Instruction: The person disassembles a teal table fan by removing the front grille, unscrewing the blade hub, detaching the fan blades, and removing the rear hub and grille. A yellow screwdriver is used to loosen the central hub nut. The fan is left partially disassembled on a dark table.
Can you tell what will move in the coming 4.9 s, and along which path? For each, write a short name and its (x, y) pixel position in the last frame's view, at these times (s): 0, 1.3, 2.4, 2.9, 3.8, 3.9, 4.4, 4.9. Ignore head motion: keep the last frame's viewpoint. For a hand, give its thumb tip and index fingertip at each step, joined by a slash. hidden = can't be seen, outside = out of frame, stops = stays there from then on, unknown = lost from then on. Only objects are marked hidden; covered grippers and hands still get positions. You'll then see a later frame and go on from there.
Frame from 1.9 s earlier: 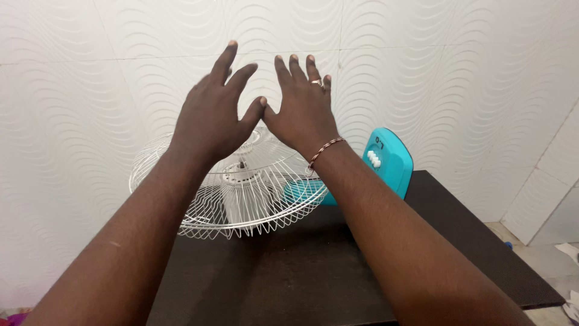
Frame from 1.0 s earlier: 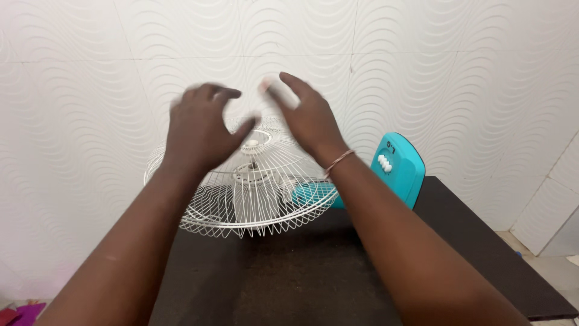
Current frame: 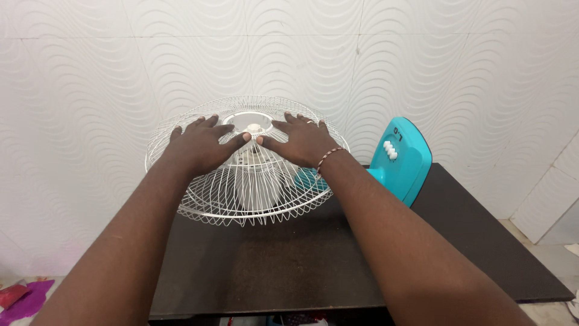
white wire front grille: (249, 147) (245, 143) (254, 151) (256, 153) (256, 142) (255, 136) (250, 123) (273, 112)
left hand: (248, 138)/(231, 125) (169, 133)/(139, 144) (163, 120)/(144, 133) (171, 124)/(152, 132) (166, 110)/(163, 119) (162, 112)/(159, 124) (131, 103)/(134, 115) (153, 99)/(161, 107)
right hand: (258, 143)/(274, 122) (317, 129)/(332, 123) (330, 119)/(346, 106) (350, 114)/(355, 117) (338, 98)/(340, 102) (341, 92)/(341, 97) (341, 93)/(344, 103) (374, 79)/(375, 91)

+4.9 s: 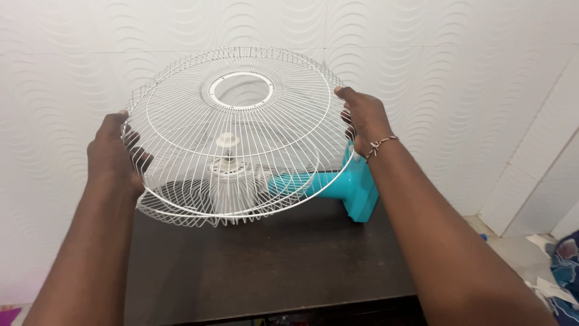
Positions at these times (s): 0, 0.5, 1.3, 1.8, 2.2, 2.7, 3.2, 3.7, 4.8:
white wire front grille: (241, 122) (280, 122) (345, 141) (367, 150) (384, 150) (447, 140) (454, 195) (449, 201) (447, 207)
left hand: (122, 112)/(131, 120) (172, 103)/(179, 111) (276, 72)/(277, 75) (331, 75)/(329, 72) (356, 74)/(344, 71) (429, 154)/(414, 129) (392, 176)/(395, 143) (396, 179)/(392, 139) (266, 173)/(260, 155)
right hand: (338, 89)/(340, 100) (383, 98)/(381, 109) (427, 160)/(407, 163) (438, 182)/(419, 167) (400, 231)/(443, 185) (497, 212)/(517, 188) (482, 244)/(500, 247) (467, 242)/(462, 249) (354, 220)/(352, 214)

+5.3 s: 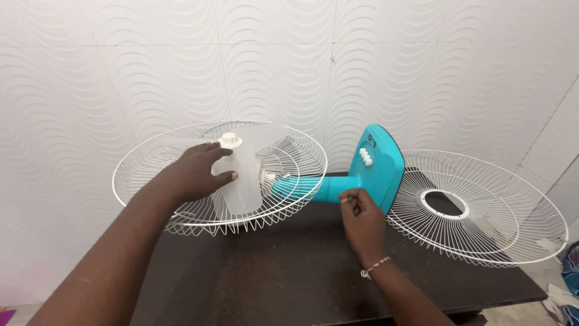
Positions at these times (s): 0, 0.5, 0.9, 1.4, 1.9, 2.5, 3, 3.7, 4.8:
teal table fan: (285, 187) (284, 184) (282, 181) (286, 176) (276, 181) (273, 177) (267, 177) (261, 179) (274, 177)
translucent fan blades: (235, 158) (238, 158) (234, 159) (237, 147) (229, 151) (226, 153) (223, 152) (218, 147) (217, 141)
left hand: (234, 177)/(228, 152) (241, 186)/(227, 148) (244, 196)/(228, 142) (230, 148)/(226, 122) (219, 165)/(216, 134) (209, 163)/(204, 133) (206, 161)/(200, 134) (199, 154)/(194, 127) (206, 147)/(199, 122)
right hand: (343, 198)/(341, 197) (320, 235)/(319, 222) (321, 232)/(324, 215) (302, 216)/(312, 201) (357, 207)/(379, 200) (341, 195)/(365, 177) (335, 206)/(352, 188) (341, 201)/(343, 189) (345, 194)/(351, 189)

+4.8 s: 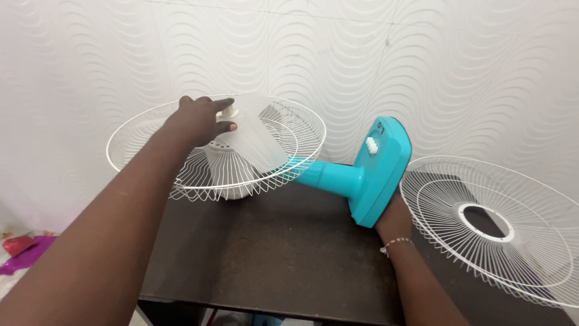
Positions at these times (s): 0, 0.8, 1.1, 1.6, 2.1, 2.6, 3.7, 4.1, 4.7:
teal table fan: (299, 170) (296, 174) (292, 177) (287, 172) (282, 176) (288, 169) stops
translucent fan blades: (242, 125) (228, 132) (215, 136) (204, 144) (204, 144) (204, 144) (211, 164) (217, 165) (219, 164)
left hand: (234, 129)/(230, 101) (237, 131)/(234, 102) (230, 135)/(228, 101) (161, 136)/(112, 104) (128, 162)/(123, 147) (150, 203)/(137, 178) (221, 170)/(229, 131) (226, 159)/(231, 131) (236, 161)/(233, 138)
right hand: (373, 200)/(380, 195) (293, 249)/(291, 234) (290, 249)/(282, 232) (304, 233)/(306, 218) (368, 195)/(409, 177) (378, 179)/(402, 164) (230, 167)/(230, 132) (231, 167)/(223, 124) (229, 174)/(227, 126)

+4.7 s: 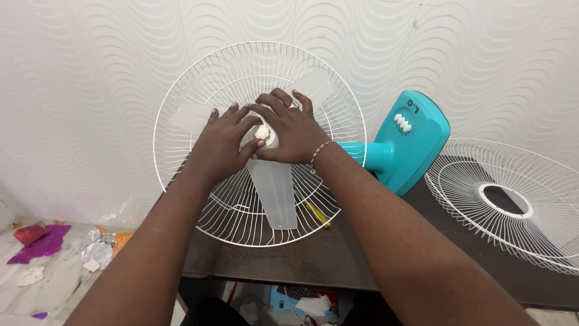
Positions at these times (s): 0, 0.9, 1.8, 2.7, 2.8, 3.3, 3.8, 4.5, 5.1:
translucent fan blades: (268, 145) (261, 142) (255, 149) (252, 134) (252, 133) (243, 133) (246, 135) (249, 131) (246, 128)
white blade hub nut: (263, 132) (263, 132) (259, 130) (265, 130) (264, 130) (261, 132) (259, 122) stops
left hand: (263, 143)/(258, 119) (268, 153)/(261, 109) (270, 172)/(253, 102) (266, 169)/(254, 107) (265, 168)/(254, 108) (264, 172)/(255, 110) (266, 162)/(251, 110) (248, 149)/(243, 109) (247, 144)/(250, 108)
right hand: (255, 156)/(251, 106) (266, 148)/(260, 101) (252, 129)/(276, 131) (258, 141)/(284, 125) (258, 142)/(281, 124) (256, 134)/(277, 129) (253, 120)/(278, 138) (253, 121)/(282, 127) (258, 130)/(286, 124)

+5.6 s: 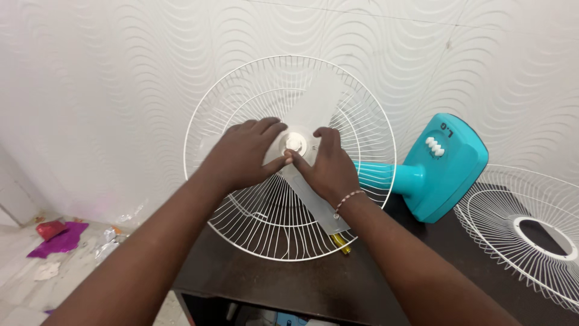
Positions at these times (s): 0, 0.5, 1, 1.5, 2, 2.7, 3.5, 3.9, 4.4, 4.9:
translucent fan blades: (303, 154) (296, 163) (300, 161) (300, 158) (286, 142) (283, 125) (286, 134) (288, 128) (290, 124) (288, 130)
left hand: (289, 160)/(280, 127) (305, 145)/(286, 134) (301, 131)/(287, 142) (306, 140)/(281, 141) (297, 173)/(280, 110) (274, 139)/(278, 148) (281, 141)/(281, 140) (277, 139)/(280, 146) (278, 142)/(282, 142) (281, 144)/(282, 145)
right hand: (288, 156)/(319, 134) (306, 160)/(316, 143) (307, 161)/(316, 145) (306, 164)/(318, 146) (283, 145)/(315, 134) (280, 132)/(306, 142) (288, 146)/(317, 138) (288, 138)/(312, 143) (288, 131)/(312, 146) (289, 144)/(320, 136)

